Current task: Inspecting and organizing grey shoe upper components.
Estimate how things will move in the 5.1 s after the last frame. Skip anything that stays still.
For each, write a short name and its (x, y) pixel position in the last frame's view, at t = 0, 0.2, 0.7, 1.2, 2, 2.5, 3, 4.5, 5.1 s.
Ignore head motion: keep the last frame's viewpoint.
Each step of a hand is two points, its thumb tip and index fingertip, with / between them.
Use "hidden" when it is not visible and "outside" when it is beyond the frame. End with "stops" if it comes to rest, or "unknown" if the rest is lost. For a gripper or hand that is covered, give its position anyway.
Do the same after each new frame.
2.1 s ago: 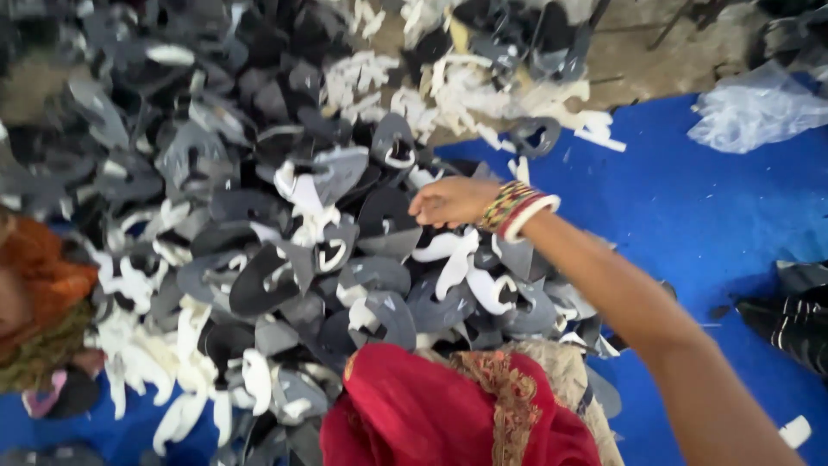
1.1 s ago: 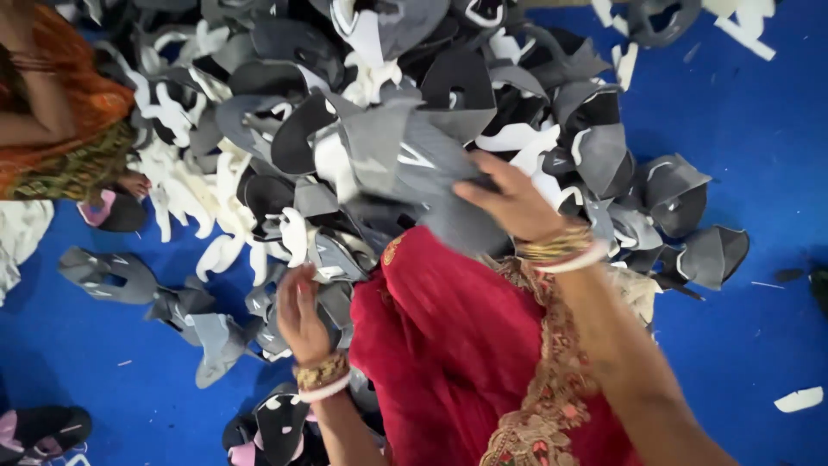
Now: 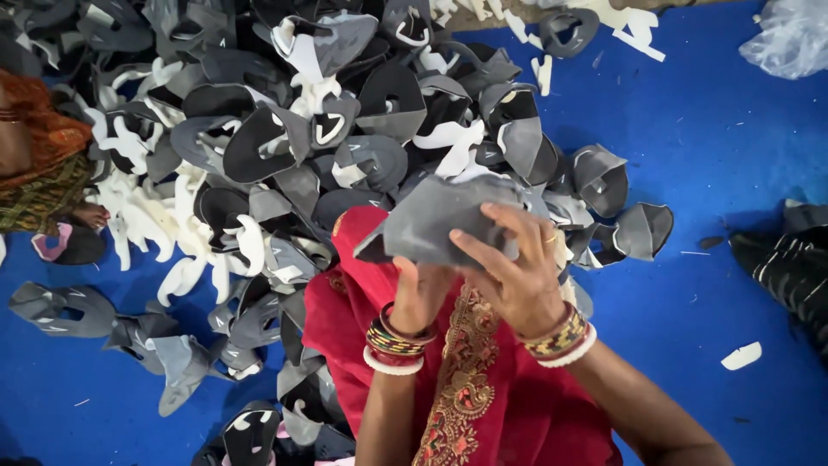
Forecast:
grey shoe upper with white logo: (440, 223) (441, 224) (484, 203) (528, 217) (530, 217) (543, 215) (594, 186) (605, 209) (539, 212)
left hand: (406, 257)/(455, 218) (462, 275)/(472, 213) (495, 232)/(492, 210) (530, 215)/(531, 207) (570, 236)/(566, 216) (568, 262)/(559, 222) (574, 216)/(577, 191) (535, 222)/(564, 204) (565, 266)/(572, 241)
right hand: (457, 271)/(459, 235) (472, 253)/(467, 226) (531, 149)/(537, 144) (585, 171)/(590, 191) (591, 175)/(588, 192) (596, 214)/(583, 231) (640, 234)/(625, 179) (646, 236)/(637, 218) (576, 264)/(583, 210)

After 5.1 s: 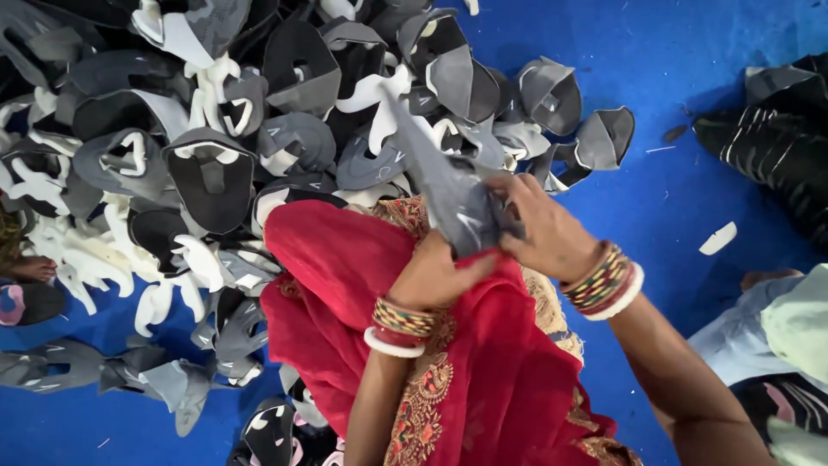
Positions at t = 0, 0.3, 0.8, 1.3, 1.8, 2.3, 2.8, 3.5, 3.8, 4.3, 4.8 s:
grey shoe upper with white logo: (453, 192) (459, 181) (472, 152) (475, 146) (496, 235) hidden hidden hidden hidden hidden hidden
grey shoe upper with white logo: (292, 194) (292, 194) (292, 194) (292, 194) (292, 194) (292, 194) (292, 194) (280, 216) (201, 185) (355, 295) (303, 261)
left hand: (487, 250)/(489, 220) (497, 212)/(495, 201) (500, 177)/(499, 164) (497, 169)/(497, 157) (474, 256)/(483, 240) (308, 264)/(323, 245) (297, 269)/(301, 250) (288, 268)/(292, 248) (233, 288)/(240, 268) (306, 308)/(358, 276) (336, 256)/(351, 220)
right hand: (499, 243)/(493, 182) (513, 198)/(519, 181) (537, 156)/(531, 153) (524, 148)/(521, 151) (538, 213)/(546, 143) outside (302, 84)/(300, 84) (320, 228)/(322, 224) (284, 189)/(283, 173) (419, 191)/(408, 182) (373, 297)/(362, 279)

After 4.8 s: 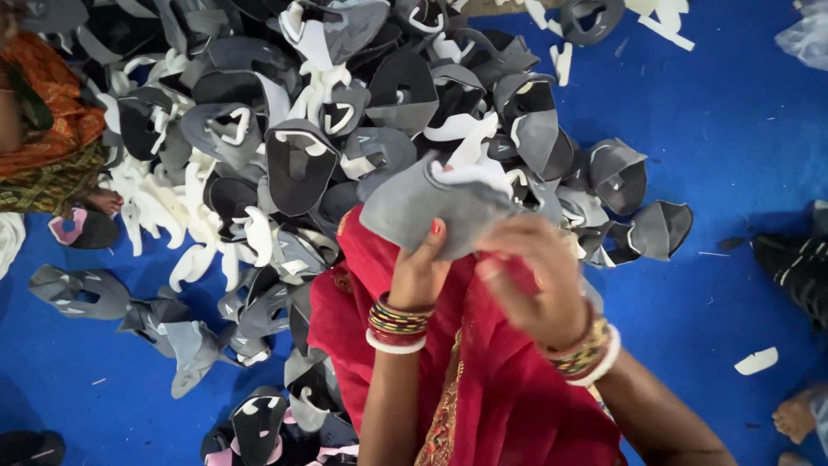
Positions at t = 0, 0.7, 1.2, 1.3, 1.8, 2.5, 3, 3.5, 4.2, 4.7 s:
grey shoe upper with white logo: (437, 207) (482, 174) (514, 199) (544, 203) (544, 195) (550, 202) (629, 182) (570, 222) (621, 200) (548, 193)
left hand: (433, 225)/(447, 203) (483, 220)/(479, 201) (509, 211)/(519, 204) (540, 201)/(544, 200) (549, 210)/(559, 187) (566, 251)/(559, 216) (582, 205)/(594, 187) (559, 227)/(554, 204) (540, 203)/(577, 197) (570, 269)/(582, 246)
right hand: (487, 251)/(490, 230) (558, 124)/(557, 128) (572, 157)/(573, 177) (608, 161)/(607, 182) (590, 151)/(585, 164) (604, 204)/(603, 201) (689, 238)/(661, 182) (606, 198)/(613, 186) (670, 234)/(664, 219) (570, 261)/(582, 233)

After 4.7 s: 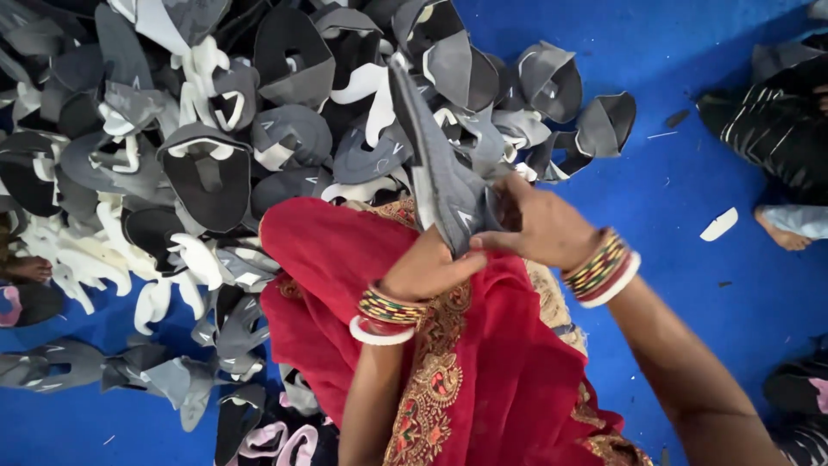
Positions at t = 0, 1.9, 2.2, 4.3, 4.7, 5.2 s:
grey shoe upper with white foam collar: (106, 163) (106, 163) (106, 163) (106, 163) (95, 183) (103, 177)
grey shoe upper with white foam collar: (291, 136) (291, 136) (291, 136) (358, 153) (344, 138) (344, 138)
left hand: (481, 250)/(489, 219) (268, 289)/(289, 266) (274, 281)/(285, 259) (169, 296)/(190, 289) (129, 208)/(138, 219) (130, 217)/(103, 200)

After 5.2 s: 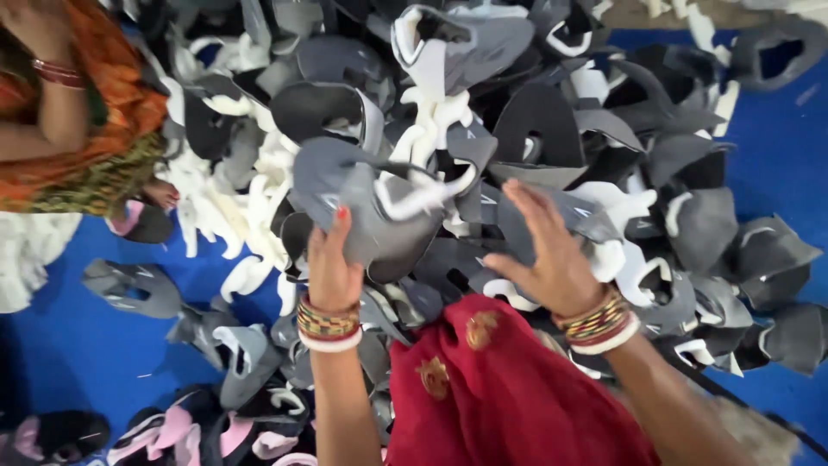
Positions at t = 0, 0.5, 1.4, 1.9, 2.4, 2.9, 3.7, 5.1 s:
grey shoe upper with white foam collar: (369, 201) outside outside outside (780, 423) (784, 436) outside outside
left hand: (350, 237)/(335, 206) (501, 448)/(496, 385) outside/(704, 433) (703, 443)/(698, 401) (773, 402)/(762, 388) outside/(773, 422) outside outside/(788, 445)
right hand: (494, 254)/(503, 201) outside outside outside (821, 362)/(817, 369) outside outside outside

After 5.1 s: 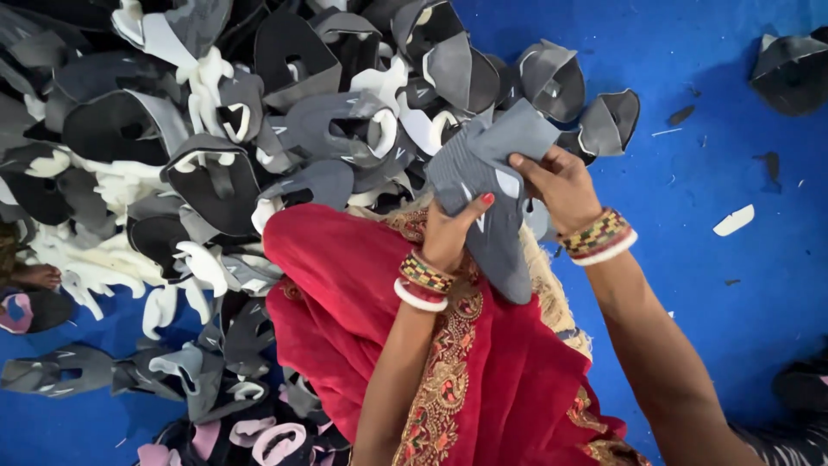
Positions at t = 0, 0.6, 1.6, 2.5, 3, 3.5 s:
grey shoe upper with white foam collar: (492, 194) (454, 210) (436, 225) (213, 311) (23, 401) (39, 335)
grey shoe upper with white foam collar: (336, 127) (336, 127) (336, 127) (336, 127) (336, 127) (319, 128)
left hand: (485, 197)/(476, 176) (427, 229)/(436, 209) (388, 230)/(415, 207) (195, 383)/(161, 365) (65, 443)/(71, 435) (184, 398)/(190, 383)
right hand: (515, 157)/(510, 152) (461, 179)/(466, 190) (450, 205)/(450, 210) (425, 236)/(410, 232) (284, 221)/(280, 223) (302, 167)/(298, 161)

